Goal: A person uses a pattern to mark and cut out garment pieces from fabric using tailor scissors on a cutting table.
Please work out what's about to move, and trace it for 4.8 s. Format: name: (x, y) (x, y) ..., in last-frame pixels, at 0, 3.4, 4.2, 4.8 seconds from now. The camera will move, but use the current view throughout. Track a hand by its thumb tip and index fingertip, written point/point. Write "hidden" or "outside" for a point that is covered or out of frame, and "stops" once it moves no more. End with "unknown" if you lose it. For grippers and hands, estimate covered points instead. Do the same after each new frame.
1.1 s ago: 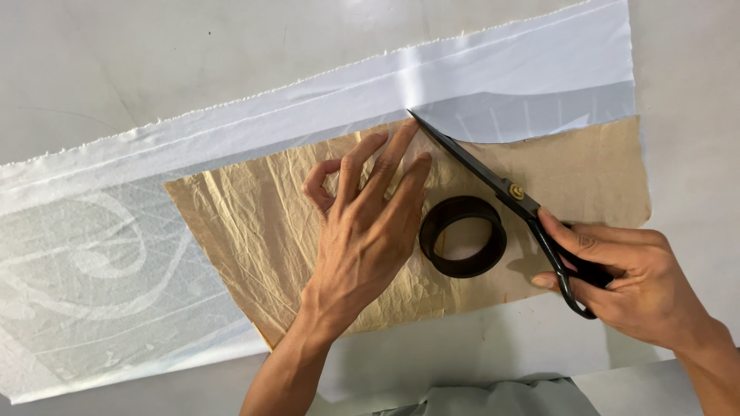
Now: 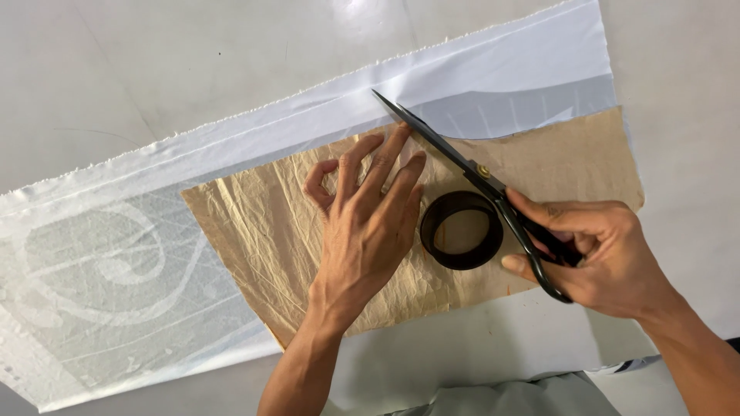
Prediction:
black tailor scissors: (486, 179) hidden (638, 92) (555, 53)

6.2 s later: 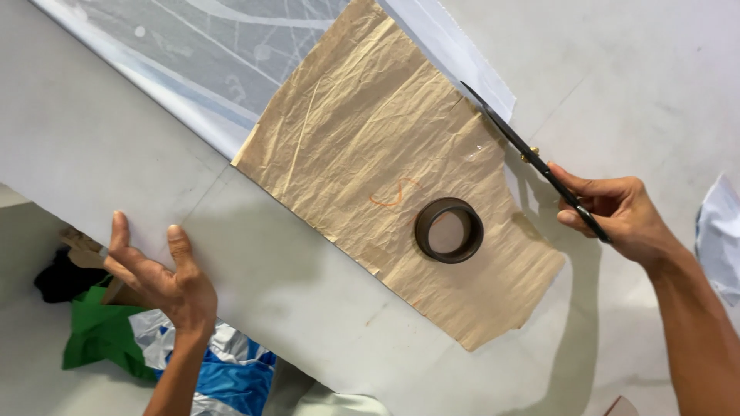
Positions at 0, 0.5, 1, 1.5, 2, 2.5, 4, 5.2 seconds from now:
black tailor scissors: (532, 158) (511, 141) (496, 122) (484, 102) (464, 74) (445, 48) outside outside
right hand: (559, 217)/(550, 170) (541, 203)/(535, 154) (523, 184)/(516, 132) (507, 167)/(503, 113) (489, 139)/(483, 84) (471, 113)/(465, 58) (398, 44)/outside outside

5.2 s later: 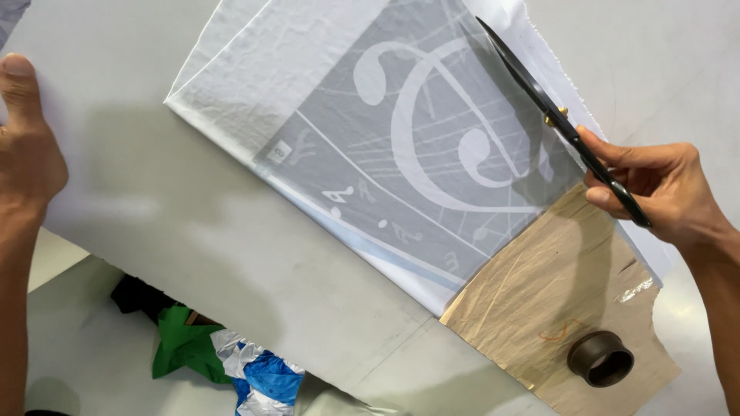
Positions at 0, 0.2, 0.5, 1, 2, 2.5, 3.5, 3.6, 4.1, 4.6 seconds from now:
black tailor scissors: (557, 118) (545, 105) (537, 86) (527, 63) outside hidden (316, 372) (303, 367) (177, 287) (213, 233)
right hand: (587, 197)/(582, 133) (578, 185)/(573, 122) (572, 167)/(565, 107) (558, 146)/(552, 83) outside unknown

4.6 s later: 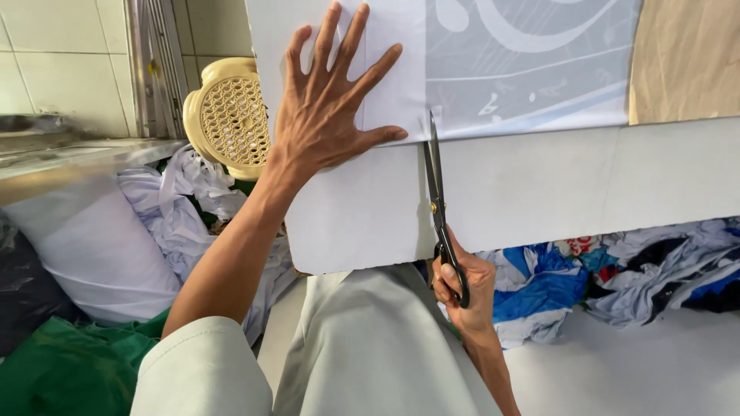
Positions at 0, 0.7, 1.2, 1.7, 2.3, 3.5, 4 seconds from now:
black tailor scissors: (437, 209) (437, 192) (436, 168) (435, 149) (431, 130) (439, 64) (438, 43)
left hand: (410, 137)/(401, 44) (408, 137)/(397, 41) (406, 136)/(397, 37) (406, 134)/(395, 32) (403, 134)/(393, 32) stops
right hand: (439, 268)/(444, 226) (442, 252)/(443, 212) (438, 226)/(442, 189) (439, 209)/(442, 171) (435, 189)/(440, 152) (447, 123)/(436, 103) (446, 100)/(444, 73)

